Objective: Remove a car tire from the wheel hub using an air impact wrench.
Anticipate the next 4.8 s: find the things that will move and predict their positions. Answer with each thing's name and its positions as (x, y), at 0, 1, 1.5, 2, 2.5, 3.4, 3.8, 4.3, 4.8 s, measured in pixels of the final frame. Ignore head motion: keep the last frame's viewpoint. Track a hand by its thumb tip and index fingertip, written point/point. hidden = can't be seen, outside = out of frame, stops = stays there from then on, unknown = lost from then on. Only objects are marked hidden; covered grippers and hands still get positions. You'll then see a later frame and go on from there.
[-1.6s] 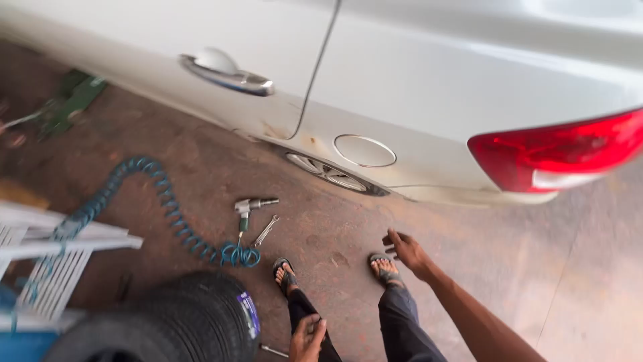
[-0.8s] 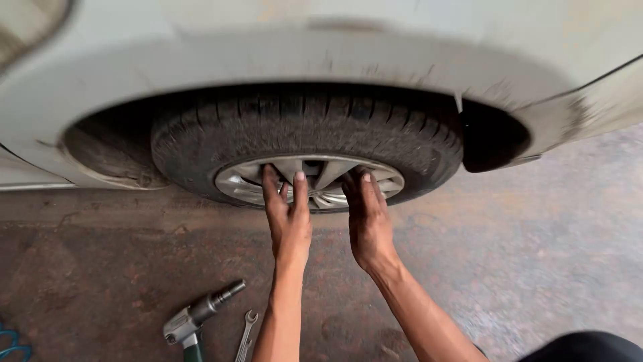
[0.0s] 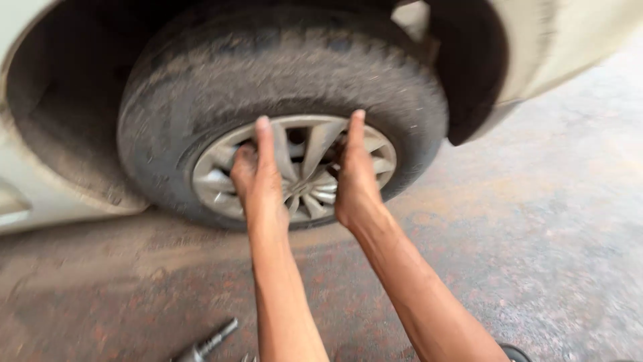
silver plastic hubcap: (296, 173) (347, 164) (344, 192) (362, 192) (348, 188) (332, 200) (385, 199) (437, 254) (389, 254)
left hand: (259, 123)/(269, 139) (318, 83)/(307, 102) (314, 136)/(311, 123) (342, 123)/(328, 133) (319, 101)/(301, 125) (327, 127)/(331, 154) (354, 131)/(346, 152) (445, 208)/(434, 233) (174, 272)/(164, 277)
right hand: (362, 114)/(333, 125) (425, 104)/(378, 103) (411, 136)/(378, 151) (427, 128)/(395, 144) (465, 124)/(394, 139) (444, 154)/(399, 158) (420, 105)/(398, 122) unknown

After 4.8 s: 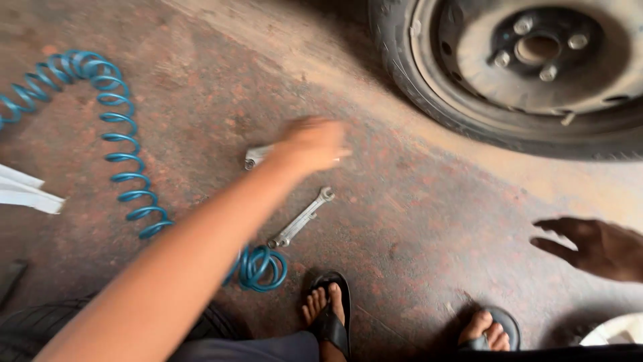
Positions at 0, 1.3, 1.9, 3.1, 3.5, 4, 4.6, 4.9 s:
air impact wrench: (259, 157) (299, 160) (415, 72) (410, 145) (412, 144) (426, 121) (429, 153) (428, 148)
blue coiled air hose: (119, 131) (119, 131) (221, 105) (333, 210) (338, 217) (347, 228) (335, 212) (334, 213)
left hand: (350, 159)/(334, 157) (303, 178)/(308, 154) (417, 108)/(381, 64) (438, 68)/(437, 101) (436, 71)/(432, 104) (412, 51)/(415, 80) (470, 81)/(454, 118) (456, 85)/(446, 112)
right hand: (587, 226)/(584, 201) (373, 209)/(370, 202) (342, 133)/(401, 102) (353, 170)/(358, 161) (358, 166)/(365, 157) (377, 155)/(387, 148) (372, 164)/(380, 158) (378, 160)/(386, 156)

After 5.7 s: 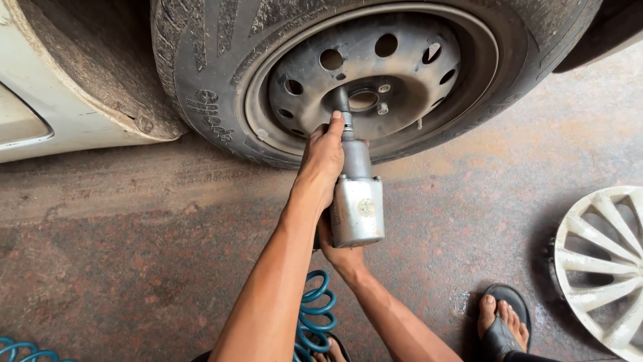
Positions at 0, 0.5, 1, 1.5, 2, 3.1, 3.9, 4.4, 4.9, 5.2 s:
air impact wrench: (356, 191) (360, 193) (354, 191) (347, 219) (366, 195) (392, 197) (387, 198) (393, 196) (395, 200) (392, 202)
blue coiled air hose: (315, 312) (312, 317) (314, 316) (324, 354) outside (351, 318) (358, 305) (359, 307) (359, 315) (360, 314)
metal lug nut: hidden hidden hidden hidden (278, 172) (236, 212) stops
left hand: (336, 109)/(353, 129) (333, 118)/(354, 141) (321, 119)/(350, 135) (309, 154)/(312, 158) (285, 167)/(290, 160) (349, 124)/(368, 142) (355, 119)/(366, 135) (357, 124)/(379, 135) (354, 131)/(382, 138) (351, 133)/(376, 134)
right hand: (320, 216)/(325, 204) (320, 215)/(320, 209) (319, 217)/(325, 207) (313, 246)/(310, 239) (343, 223)/(333, 224) (354, 228)/(355, 221) (359, 226)/(364, 212) (365, 226)/(366, 220) stops

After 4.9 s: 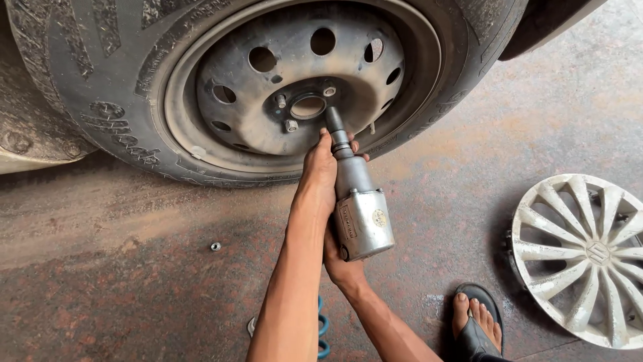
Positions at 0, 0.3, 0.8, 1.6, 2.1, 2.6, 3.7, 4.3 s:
air impact wrench: (360, 203) (357, 205) (374, 206) (392, 181) (402, 183) (386, 196) (370, 183) (372, 182)
blue coiled air hose: (323, 327) (323, 327) (325, 348) outside outside (324, 337) (335, 315) (341, 308)
metal lug nut: hidden hidden hidden (193, 191) (169, 195) (235, 244) stops
left hand: (321, 127)/(351, 138) (318, 129)/(346, 133) (312, 129)/(329, 132) (219, 174)/(215, 173) (189, 188)/(173, 180) (326, 111)/(327, 132) (344, 85)/(367, 105) (335, 90)/(367, 99)
right hand: (324, 228)/(325, 215) (324, 229)/(327, 218) (335, 236)/(331, 221) (362, 204)/(350, 198) (374, 201)/(356, 195) (345, 227)/(338, 209) (330, 206)/(334, 194) (336, 204)/(338, 196)

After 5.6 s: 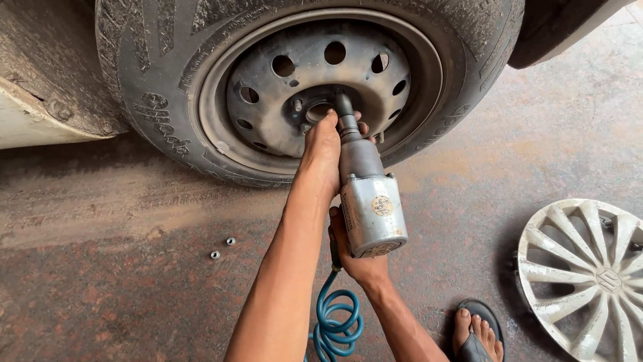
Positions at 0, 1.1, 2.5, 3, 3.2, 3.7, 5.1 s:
air impact wrench: (368, 193) (379, 190) (362, 204) (357, 205) (355, 206) (374, 215) (340, 179)
blue coiled air hose: (338, 322) (103, 349) (366, 311) (353, 311) (362, 313) (363, 338) (35, 313)
metal lug nut: hidden (206, 194) (240, 247) stops
left hand: (330, 108)/(359, 117) (220, 196)/(212, 190) (339, 115)/(343, 133) (320, 128)/(350, 145) (316, 130)/(347, 143) (298, 123)/(340, 129) (277, 216)/(264, 220)
right hand: (335, 219)/(334, 212) (350, 218)/(342, 217) (335, 221)/(338, 208) (331, 226)/(332, 209) (336, 229)/(333, 216) (344, 246)/(345, 222) (322, 228)/(305, 218)

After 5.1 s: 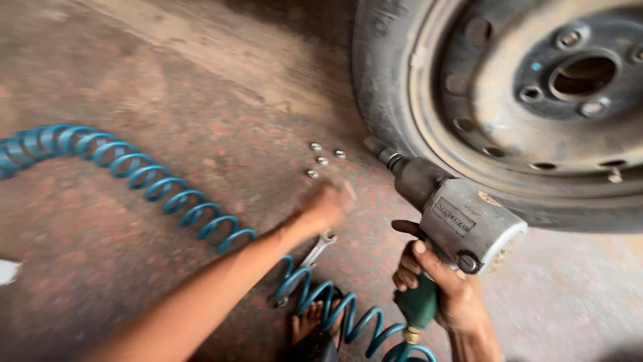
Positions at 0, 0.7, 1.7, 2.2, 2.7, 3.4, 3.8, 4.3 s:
air impact wrench: (457, 213) (332, 214) (172, 135) hidden hidden hidden hidden hidden
car tire on steel rim: (563, 80) (563, 80) (563, 80) (563, 80) outside outside outside outside
blue coiled air hose: (171, 191) (78, 146) (96, 165) (163, 167) (163, 167) (163, 167) hidden hidden
left hand: (348, 209)/(332, 206) (330, 259)/(327, 267) (174, 154)/(180, 165) (264, 162)/(251, 149) (602, 53)/outside (585, 64)/outside (521, 118)/(618, 36) (506, 163)/(588, 62)
right hand: (416, 249)/(397, 229) (321, 226)/(300, 227) unknown

